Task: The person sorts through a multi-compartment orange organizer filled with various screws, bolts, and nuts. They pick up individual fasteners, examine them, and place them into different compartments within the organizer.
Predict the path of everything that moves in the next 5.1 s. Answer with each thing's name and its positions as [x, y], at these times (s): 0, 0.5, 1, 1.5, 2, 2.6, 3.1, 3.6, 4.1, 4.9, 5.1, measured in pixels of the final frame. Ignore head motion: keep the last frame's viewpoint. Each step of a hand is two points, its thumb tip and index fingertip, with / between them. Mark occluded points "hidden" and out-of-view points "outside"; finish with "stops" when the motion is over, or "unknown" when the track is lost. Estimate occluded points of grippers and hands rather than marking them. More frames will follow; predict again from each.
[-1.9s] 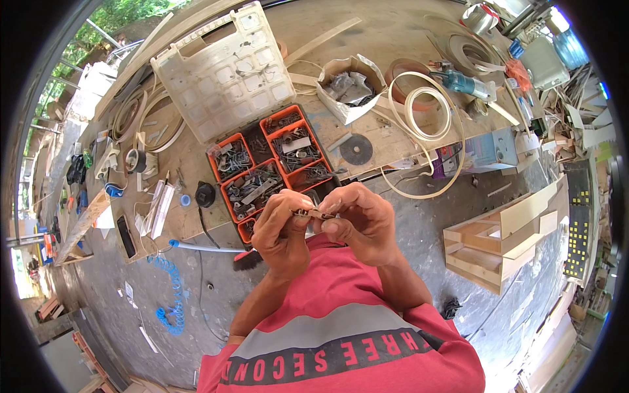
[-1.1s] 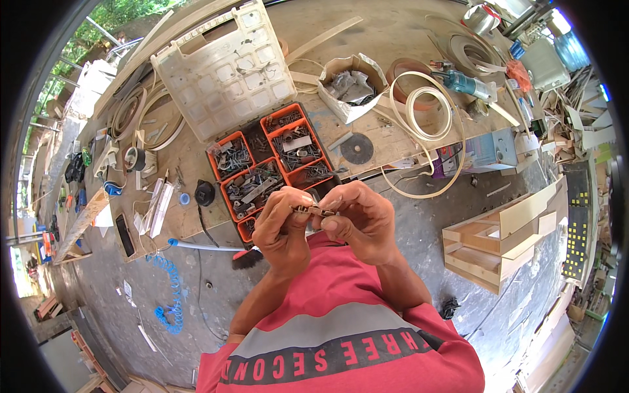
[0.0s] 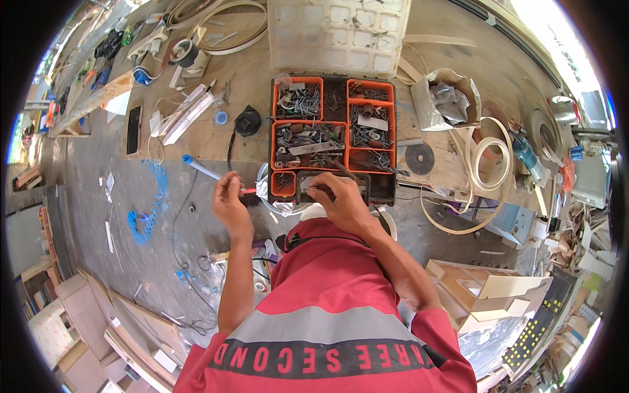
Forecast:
flat metal strip: [313, 148] [313, 148] [313, 148] [305, 151] [299, 146] [319, 141] [381, 139] [418, 138] [414, 139] [317, 174] [292, 184]
left hand: [235, 180]/[237, 174] [227, 139]/[218, 135] [222, 126]/[214, 129] [224, 124]/[216, 128] [225, 124]/[215, 129] [225, 125]/[214, 129] [226, 125]/[214, 129] stops
right hand: [313, 192]/[312, 183] [336, 183]/[334, 176] [324, 162]/[316, 134] [330, 171]/[325, 162] [310, 157]/[312, 152] [327, 155]/[330, 147] [384, 156]/[382, 146] [421, 151]/[422, 150] [415, 155]/[418, 152] [296, 197]/[295, 187] [308, 188]/[306, 174]

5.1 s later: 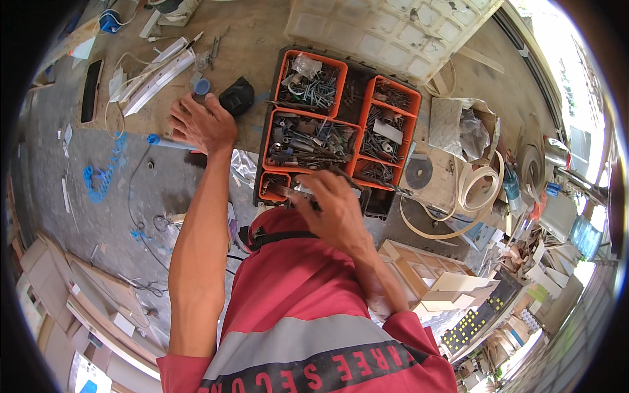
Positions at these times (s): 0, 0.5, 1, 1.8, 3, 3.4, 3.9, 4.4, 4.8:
short metal router bit: hidden hidden hidden [336, 141] [335, 192] [335, 193] [333, 196] hidden hidden
right hand: [302, 193]/[302, 177] [317, 152]/[316, 133] [328, 144]/[329, 124] [339, 146]/[343, 140] [352, 189]/[336, 163] [351, 193]/[334, 166] [351, 188]/[328, 171] [298, 193]/[296, 167] [273, 184]/[275, 165]

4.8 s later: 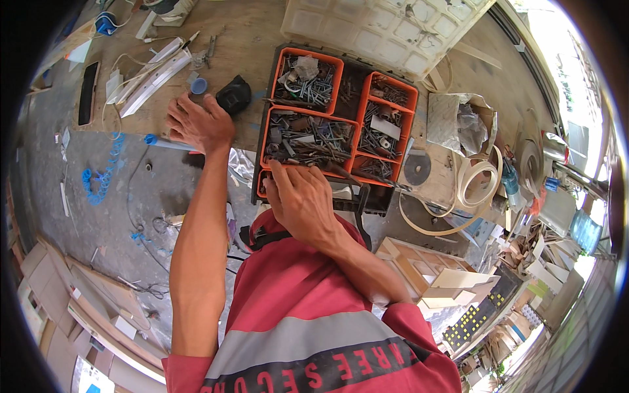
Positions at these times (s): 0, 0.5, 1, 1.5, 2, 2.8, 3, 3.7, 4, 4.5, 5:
metal router bit with shank: hidden hidden hidden hidden [354, 158] [325, 190] [319, 189] [312, 200] [316, 198] [324, 197] [309, 210]
right hand: [272, 182]/[273, 163] [330, 148]/[338, 141] [329, 147]/[335, 142] [335, 149]/[342, 143] [355, 168]/[363, 157] [327, 195]/[333, 180] [322, 196]/[329, 181] [317, 208]/[321, 199] [321, 210]/[329, 206] [326, 205]/[336, 200] [311, 217]/[321, 211]

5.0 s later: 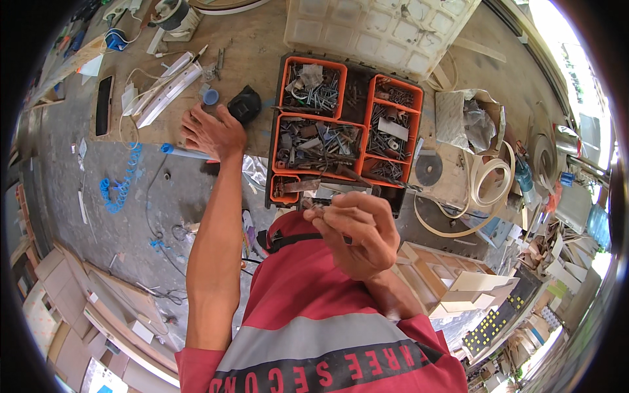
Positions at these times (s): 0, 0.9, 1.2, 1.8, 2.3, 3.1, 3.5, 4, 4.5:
metal router bit with shank: [316, 208] [457, 161] stops
right hand: [320, 216]/[329, 210] [455, 191]/[456, 189] [441, 201]/[444, 197] [353, 150]/[357, 139] [355, 160]/[358, 153] [334, 151]/[326, 140] [333, 137]/[327, 127] [303, 156]/[293, 148] [325, 158]/[318, 150]

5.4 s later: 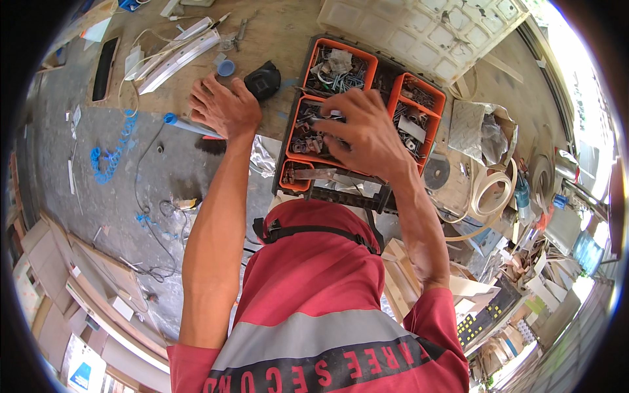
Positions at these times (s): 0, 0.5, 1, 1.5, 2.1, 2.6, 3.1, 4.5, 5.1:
small silver metal fitting: hidden [332, 133] [355, 109] hidden hidden hidden hidden hidden hidden
right hand: [330, 138]/[321, 126] [329, 140]/[326, 125] [349, 122]/[358, 108] [363, 128]/[368, 113] [347, 143]/[348, 122] [350, 155]/[346, 138] [351, 156]/[350, 149] [377, 137]/[371, 137] [338, 155]/[345, 148]

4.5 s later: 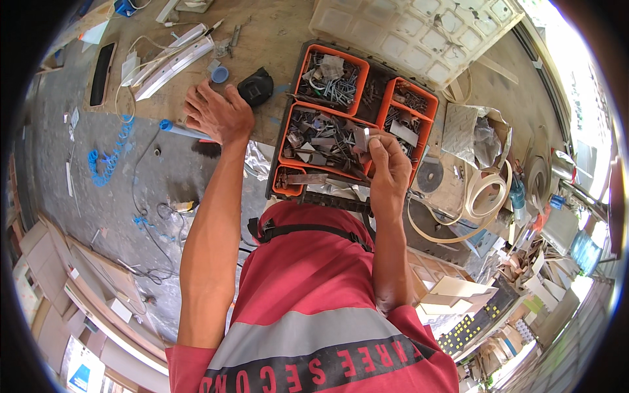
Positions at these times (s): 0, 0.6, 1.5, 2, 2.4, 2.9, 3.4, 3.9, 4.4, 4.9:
right hand: [369, 142]/[363, 142] [330, 160]/[337, 153] [314, 154]/[333, 127] [311, 175]/[318, 148] [311, 159]/[330, 128] [314, 156]/[330, 130] [319, 171]/[325, 150] [305, 160]/[314, 132] [312, 162]/[316, 147] [298, 166]/[302, 141]

